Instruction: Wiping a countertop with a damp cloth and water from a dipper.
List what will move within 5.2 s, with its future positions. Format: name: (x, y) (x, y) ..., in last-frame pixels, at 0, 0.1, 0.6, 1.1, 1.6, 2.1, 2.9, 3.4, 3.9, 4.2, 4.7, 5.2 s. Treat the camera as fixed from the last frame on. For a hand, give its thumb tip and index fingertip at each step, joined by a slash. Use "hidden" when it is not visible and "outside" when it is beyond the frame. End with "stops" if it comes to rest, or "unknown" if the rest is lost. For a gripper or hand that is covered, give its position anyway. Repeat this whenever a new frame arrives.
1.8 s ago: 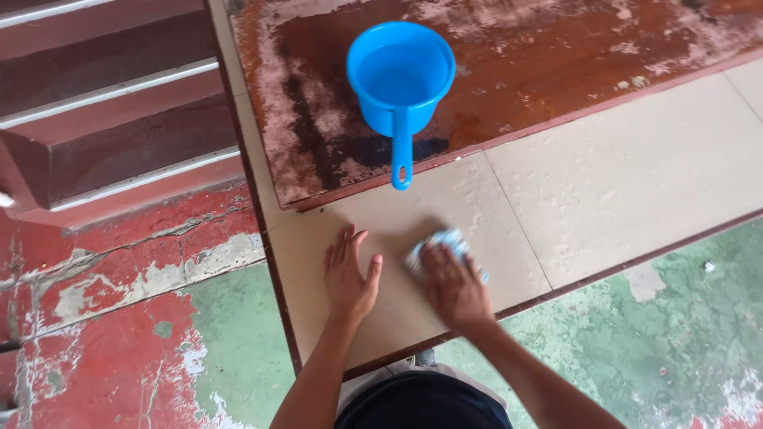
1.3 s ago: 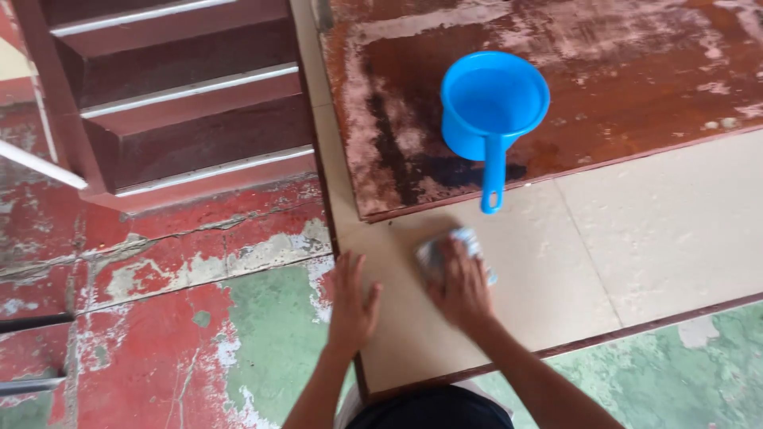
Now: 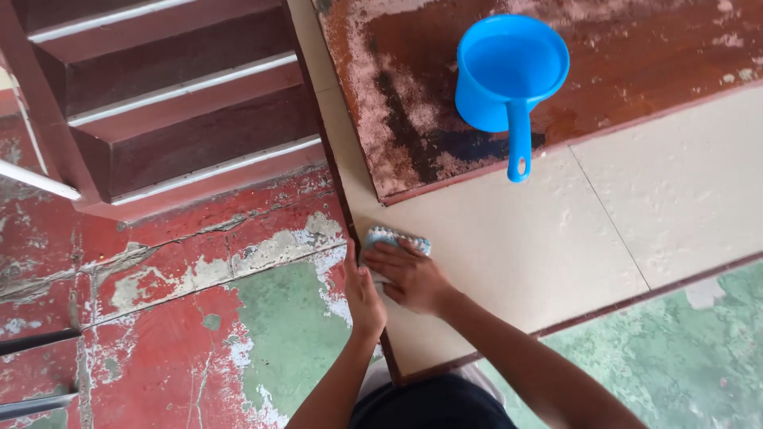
blue and white cloth: (395, 250) (398, 257) (406, 273) (415, 289) (420, 300) (423, 311) (414, 293) (408, 247) (439, 224) (465, 226) (415, 244) (407, 246)
left hand: (360, 268)/(349, 242) (366, 268)/(352, 242) (360, 272)/(345, 247) (356, 271)/(346, 246) (355, 272)/(346, 247) (344, 275)/(343, 246) (364, 278)/(352, 248) (396, 282)/(372, 242) (399, 276)/(369, 242) (394, 276)/(363, 241) stops
right hand: (386, 286)/(366, 261) (390, 284)/(368, 259) (389, 310)/(374, 279) (398, 324)/(385, 286) (406, 335)/(392, 300) (417, 344)/(397, 322) (402, 327)/(387, 312) (380, 279)/(377, 245) (417, 246)/(414, 225) (453, 252)/(460, 215) (403, 270)/(410, 234) (388, 280)/(378, 244)

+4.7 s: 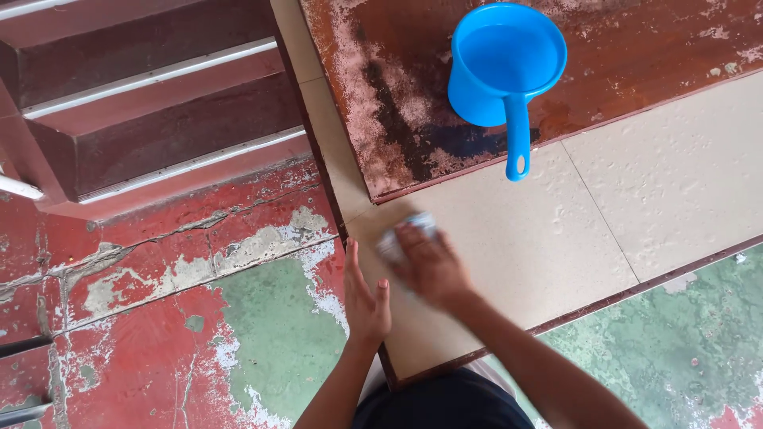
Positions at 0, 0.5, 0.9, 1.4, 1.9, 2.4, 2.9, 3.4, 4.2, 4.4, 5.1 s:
blue and white cloth: (409, 240) (401, 242) (439, 242) (465, 262) (471, 254) (407, 272) (430, 313) (398, 221) (443, 252) (502, 317) (517, 309)
left hand: (383, 278)/(350, 244) (384, 274)/(355, 242) (385, 274)/(349, 255) (421, 321)/(376, 301) (430, 341)/(383, 307) (445, 344)/(395, 303) (432, 352)/(382, 307) (440, 331)/(391, 294) (446, 313)/(404, 288) (491, 310)/(455, 274) (518, 314)/(466, 275)
right hand: (398, 267)/(403, 230) (383, 278)/(371, 241) (428, 264)/(423, 228) (452, 289)/(439, 254) (466, 281)/(448, 255) (407, 310)/(383, 293) (431, 364)/(407, 337) (395, 247)/(376, 223) (438, 285)/(414, 261) (502, 362)/(478, 344) (515, 347)/(497, 335)

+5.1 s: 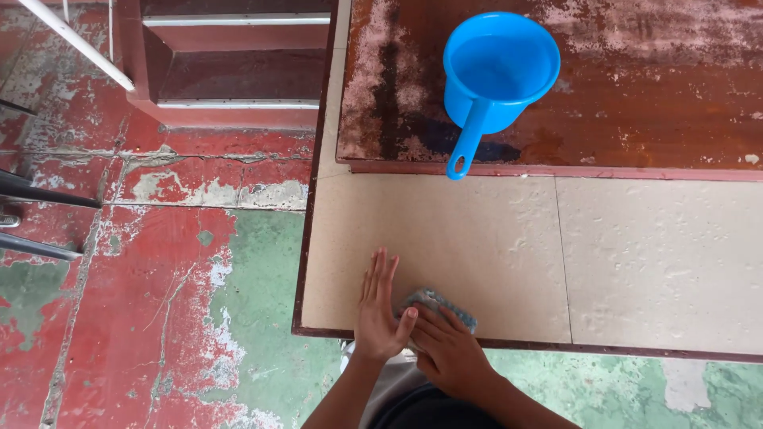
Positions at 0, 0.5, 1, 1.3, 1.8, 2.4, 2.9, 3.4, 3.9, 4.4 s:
blue and white cloth: (438, 315) (435, 210) (450, 227) (456, 251) (436, 200) (348, 202) (411, 213) (446, 235) (451, 258) (456, 283)
left hand: (415, 305)/(391, 256) (420, 307)/(395, 260) (427, 307)/(404, 260) (425, 305)/(403, 261) (427, 316)/(415, 272) (330, 260)/(317, 224) (301, 252)/(302, 226) (302, 247)/(312, 225) stops
right hand: (420, 347)/(407, 328) (423, 230)/(413, 202) (431, 245)/(427, 222) (439, 273)/(429, 248) (418, 219)/(420, 186) (330, 222)/(335, 193) (388, 216)/(407, 191) (421, 232)/(442, 209) (415, 259)/(432, 234) (423, 284)/(446, 262)

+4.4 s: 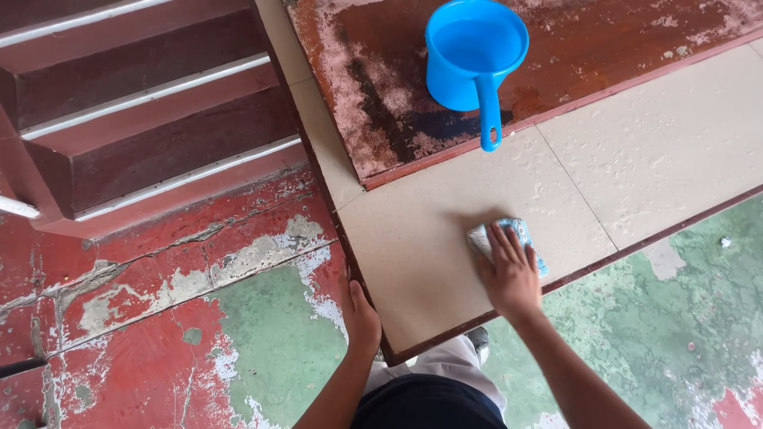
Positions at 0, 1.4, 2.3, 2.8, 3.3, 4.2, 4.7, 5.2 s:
blue and white cloth: (505, 244) (365, 209) (397, 216) (419, 208) (476, 289) (471, 229) (447, 253) (362, 220)
left hand: (352, 281)/(346, 262) (354, 284)/(351, 259) (355, 283)/(347, 260) (358, 282)/(345, 263) (406, 270)/(366, 256) (414, 264)/(374, 252) (398, 272)/(374, 258) (398, 273)/(367, 264)
right hand: (477, 259)/(486, 231) (350, 233)/(343, 202) (383, 244)/(376, 212) (414, 233)/(398, 211) (486, 318)/(455, 297) (469, 259)/(450, 237) (452, 282)/(427, 261) (363, 245)/(346, 220)

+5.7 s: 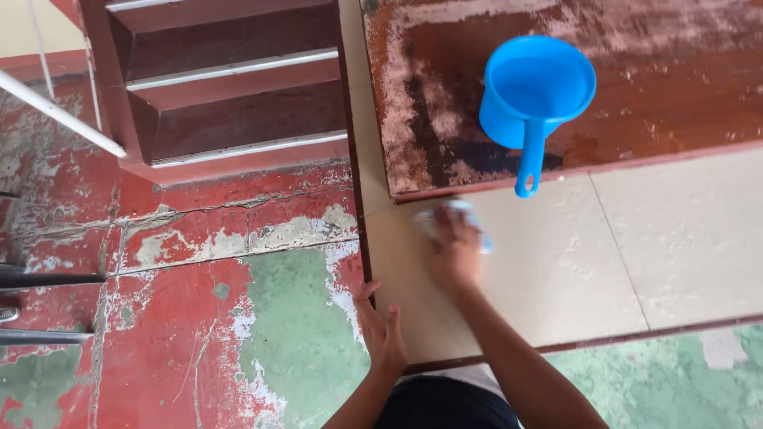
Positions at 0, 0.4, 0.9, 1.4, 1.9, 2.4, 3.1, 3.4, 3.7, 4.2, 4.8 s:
blue and white cloth: (453, 225) (489, 247) (459, 286) (403, 310) (467, 313) (498, 323) (645, 308) (582, 296) (642, 271) (615, 251) (614, 204)
left hand: (393, 303)/(375, 282) (389, 314)/(374, 289) (354, 314)/(351, 292) (362, 321)/(357, 292) (374, 325)/(367, 289) (431, 305)/(408, 284) (553, 305)/(526, 282) (558, 302)/(528, 283) (560, 301)/(529, 283) (576, 282)/(535, 260) (578, 249)/(534, 226)
right hand: (432, 242)/(438, 210) (471, 266)/(473, 235) (439, 307)/(443, 276) (381, 340)/(381, 306) (445, 336)/(452, 298) (482, 357)/(470, 315) (632, 341)/(620, 298) (574, 329)/(556, 294) (626, 303)/(612, 275) (614, 273)/(594, 249) (609, 225)/(593, 201)

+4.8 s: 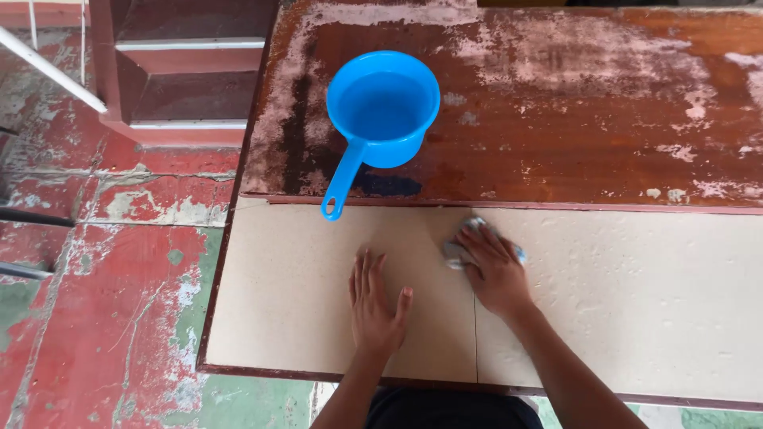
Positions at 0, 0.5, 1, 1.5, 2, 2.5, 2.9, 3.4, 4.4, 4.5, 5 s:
blue and white cloth: (480, 245) (438, 228) (437, 228) (496, 239) (490, 337) (486, 335) (546, 357) (548, 349) (607, 318) (594, 310) (601, 313)
left hand: (409, 285)/(380, 253) (403, 233)/(374, 207) (416, 237)/(394, 209) (465, 280)/(444, 248) (473, 289)/(456, 256) (475, 290)/(465, 261) (489, 307)/(467, 280) (528, 341)/(499, 305) (539, 348)/(512, 313) stops
right hand: (473, 266)/(459, 239) (428, 245)/(413, 220) (419, 250)/(409, 222) (479, 256)/(480, 223) (470, 362)/(464, 320) (464, 361)/(466, 320) (524, 390)/(521, 346) (530, 376)/(519, 343) (592, 332)/(578, 311) (579, 326)/(564, 307) (586, 325)/(569, 304)

